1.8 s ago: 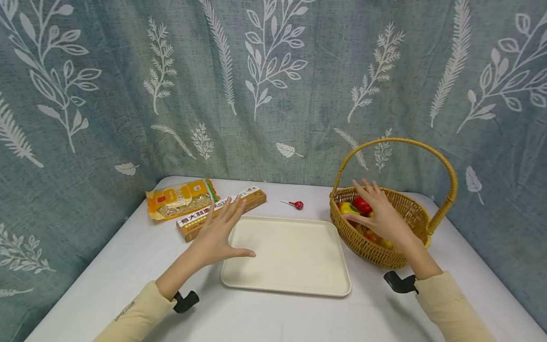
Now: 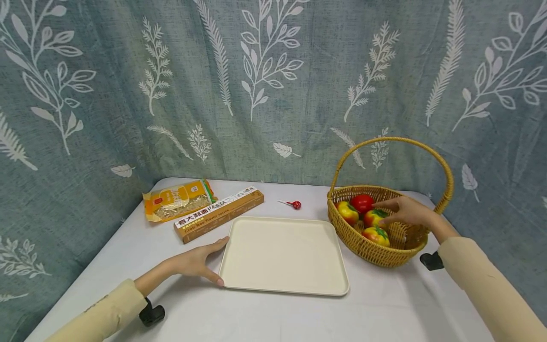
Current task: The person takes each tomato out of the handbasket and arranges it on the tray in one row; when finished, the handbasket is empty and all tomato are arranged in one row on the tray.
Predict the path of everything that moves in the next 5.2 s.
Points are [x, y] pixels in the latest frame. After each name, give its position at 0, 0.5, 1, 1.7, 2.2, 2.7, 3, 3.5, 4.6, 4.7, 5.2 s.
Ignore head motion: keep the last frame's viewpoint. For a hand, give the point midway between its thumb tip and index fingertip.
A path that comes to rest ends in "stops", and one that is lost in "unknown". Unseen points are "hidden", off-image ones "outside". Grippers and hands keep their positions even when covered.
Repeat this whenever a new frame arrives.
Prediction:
yellow and red tomato: [375, 219] [376, 220] [380, 219] [383, 215] [381, 209] [377, 204] [370, 205] [354, 204] [298, 211] [293, 211] [267, 219]
right hand: [377, 213] [376, 216] [379, 215] [382, 208] [381, 202] [382, 198] [378, 197] [362, 198] [309, 206] [304, 206] [276, 214]

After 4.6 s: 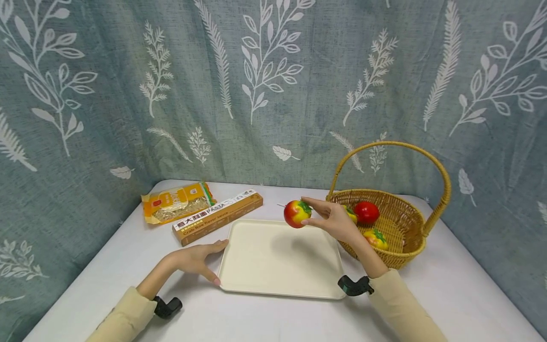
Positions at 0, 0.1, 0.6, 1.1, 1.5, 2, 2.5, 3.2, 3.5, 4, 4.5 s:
yellow and red tomato: [297, 214] [293, 214] [267, 221] [251, 230] [247, 234] stops
right hand: [308, 208] [303, 209] [275, 217] [259, 224] [254, 228] [252, 230] [252, 231] [255, 230] [255, 230] [264, 228] [277, 231]

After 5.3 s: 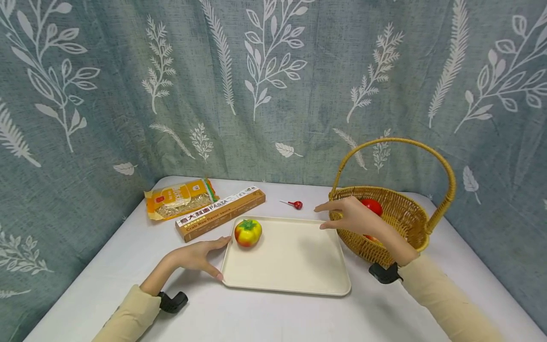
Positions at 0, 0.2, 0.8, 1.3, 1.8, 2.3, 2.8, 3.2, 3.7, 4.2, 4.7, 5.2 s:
mostly red tomato with yellow top: [372, 207] [372, 207] [372, 207] [372, 207] [372, 207] [369, 210] [370, 209] [371, 206] [371, 201] [371, 196] [369, 193] [366, 196]
right hand: [322, 219] [330, 214] [353, 202] [363, 198] [366, 202] [367, 205] [369, 205] [370, 200] [370, 196] [372, 192] stops

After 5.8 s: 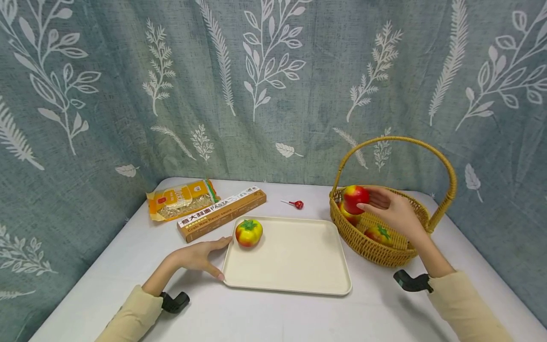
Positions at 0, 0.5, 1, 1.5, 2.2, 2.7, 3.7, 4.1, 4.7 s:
mostly red tomato with yellow top: [356, 199] [343, 205] [322, 213] [306, 223] [288, 244] [290, 249] [310, 253] stops
right hand: [364, 196] [352, 203] [334, 211] [317, 220] [298, 238] [300, 243] [323, 251] stops

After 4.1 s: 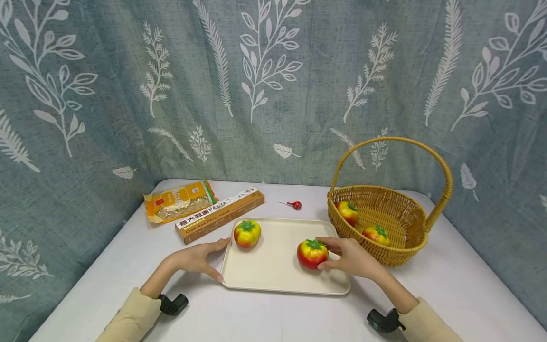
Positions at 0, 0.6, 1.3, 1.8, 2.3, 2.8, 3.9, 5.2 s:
mostly red tomato with yellow top: [312, 255] [310, 255] [290, 245] [279, 244] [274, 243] stops
right hand: [322, 250] [320, 251] [299, 242] [288, 240] [283, 237] [282, 237] [282, 237] [295, 228]

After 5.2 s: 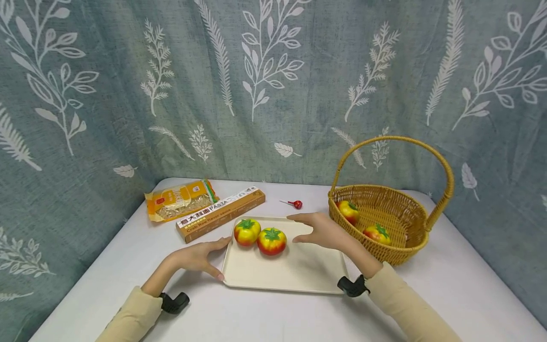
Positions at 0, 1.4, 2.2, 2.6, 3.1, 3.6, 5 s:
right hand: [296, 227] [342, 192] [354, 202] [353, 203] [351, 206] [351, 207] [354, 198]

